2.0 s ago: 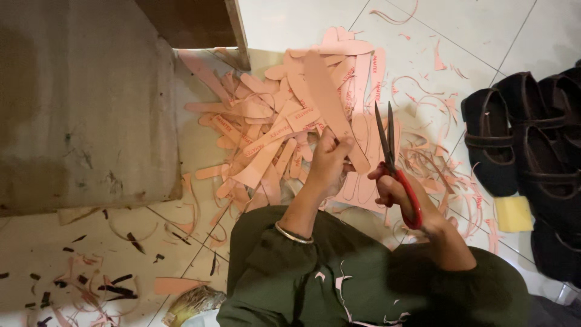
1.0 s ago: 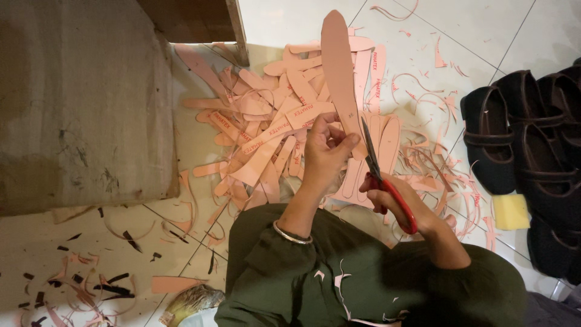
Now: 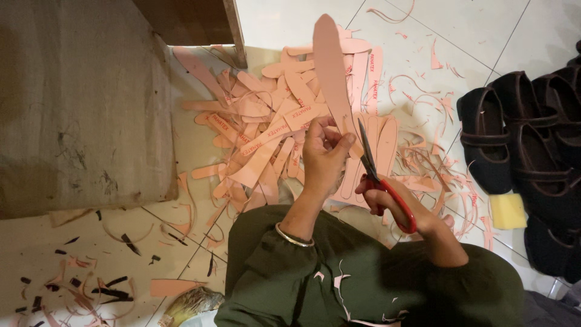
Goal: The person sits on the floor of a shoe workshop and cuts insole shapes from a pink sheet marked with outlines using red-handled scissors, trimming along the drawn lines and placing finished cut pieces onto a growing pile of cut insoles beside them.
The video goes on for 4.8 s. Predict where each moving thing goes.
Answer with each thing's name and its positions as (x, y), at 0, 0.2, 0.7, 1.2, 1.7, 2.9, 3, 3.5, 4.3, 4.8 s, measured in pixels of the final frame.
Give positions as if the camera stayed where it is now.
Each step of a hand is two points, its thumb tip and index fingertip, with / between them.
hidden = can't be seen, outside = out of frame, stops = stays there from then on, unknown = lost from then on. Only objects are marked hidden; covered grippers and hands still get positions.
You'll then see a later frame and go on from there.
red-handled scissors: (374, 176) (375, 176) (377, 176) (377, 178) (380, 176) (382, 179) (384, 177) (384, 178) (382, 179) (387, 178)
pink insole piece: (337, 87) (329, 90) (328, 91) (338, 100) (335, 100) (345, 118) (349, 122) (348, 125) (350, 132) (357, 141)
left hand: (353, 136)/(340, 123) (351, 134)/(338, 123) (350, 135)/(338, 123) (345, 134)/(340, 136) (349, 135)/(342, 137) (355, 139)/(349, 147) (359, 143)/(353, 150) (353, 140)/(351, 144) (352, 139)/(350, 144) (360, 146)/(357, 152)
right hand: (371, 196)/(360, 193) (373, 195)/(362, 195) (368, 186)/(369, 198) (365, 187)/(367, 195) (368, 185)/(372, 197) (369, 188)/(369, 195) (370, 187)/(368, 191) (368, 186)/(375, 200) (372, 190)/(366, 195) (371, 183)/(371, 197)

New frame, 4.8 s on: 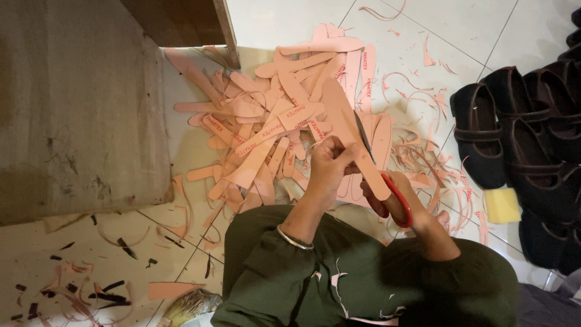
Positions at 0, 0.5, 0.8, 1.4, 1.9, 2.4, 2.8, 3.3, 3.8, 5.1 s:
red-handled scissors: (382, 175) (381, 175) (382, 176) (381, 176) (382, 176) (381, 173) (378, 176) (380, 174) (392, 158) (448, 141)
pink insole piece: (351, 139) (355, 149) (356, 149) (362, 158) (364, 160) (367, 163) (363, 169) (366, 175) (362, 167) (363, 133)
left hand: (354, 145)/(351, 150) (357, 147)/(358, 145) (357, 146)/(356, 144) (361, 150)/(362, 146) (364, 153)/(362, 150) (363, 154)/(363, 149) (357, 147)/(353, 139) (359, 152)/(358, 143) (355, 147)/(352, 141) (335, 136)/(335, 135)
right hand: (366, 181)/(367, 195) (368, 179)/(361, 189) (368, 180)/(364, 195) (369, 184)/(364, 192) (368, 180)/(361, 188) (371, 176)/(362, 182) (364, 185)/(360, 193) (367, 185)/(362, 191) (377, 173)/(377, 189) (420, 146)/(413, 146)

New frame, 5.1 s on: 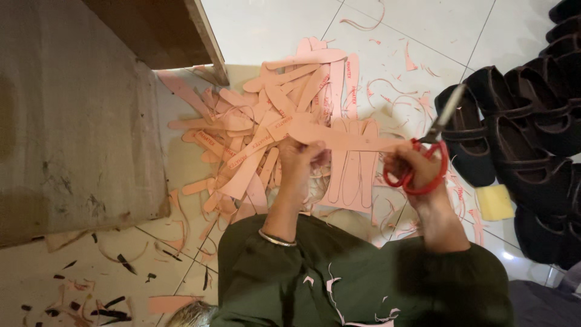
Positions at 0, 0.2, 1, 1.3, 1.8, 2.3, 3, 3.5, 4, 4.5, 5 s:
red-handled scissors: (429, 142) (462, 132) (419, 141) (436, 137) (474, 141) (426, 142) (354, 171) (354, 176) (356, 181) (358, 180) (363, 182)
pink insole piece: (347, 139) (374, 144) (330, 164) (324, 178) (314, 169) (328, 169) (330, 156) (332, 158) (336, 163) (338, 166) (342, 170)
left hand: (320, 143)/(320, 143) (318, 140)/(318, 134) (331, 158)/(331, 160) (322, 159)/(323, 159) (317, 159)/(317, 159) (325, 156)/(323, 148) (328, 143)/(327, 141) (326, 139)/(325, 146) (329, 143)/(325, 154) (333, 146)/(330, 157) (332, 148)/(331, 155)
right hand: (403, 148)/(396, 149) (432, 142)/(430, 141) (397, 147)/(389, 155) (418, 141)/(411, 140) (455, 132)/(443, 134) (404, 148)/(406, 159) (351, 190)/(350, 186) (350, 194)/(348, 195) (347, 193)/(350, 202) (350, 194)/(349, 195) (353, 192)/(356, 196)

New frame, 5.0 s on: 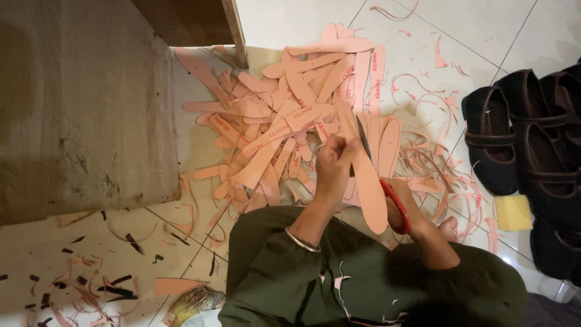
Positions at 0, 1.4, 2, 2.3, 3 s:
pink insole piece: (362, 168) (371, 188) (373, 199) stops
left hand: (354, 144)/(352, 152) (359, 146)/(356, 151) (360, 146)/(356, 152) (361, 147)/(357, 154) (364, 150)/(359, 154)

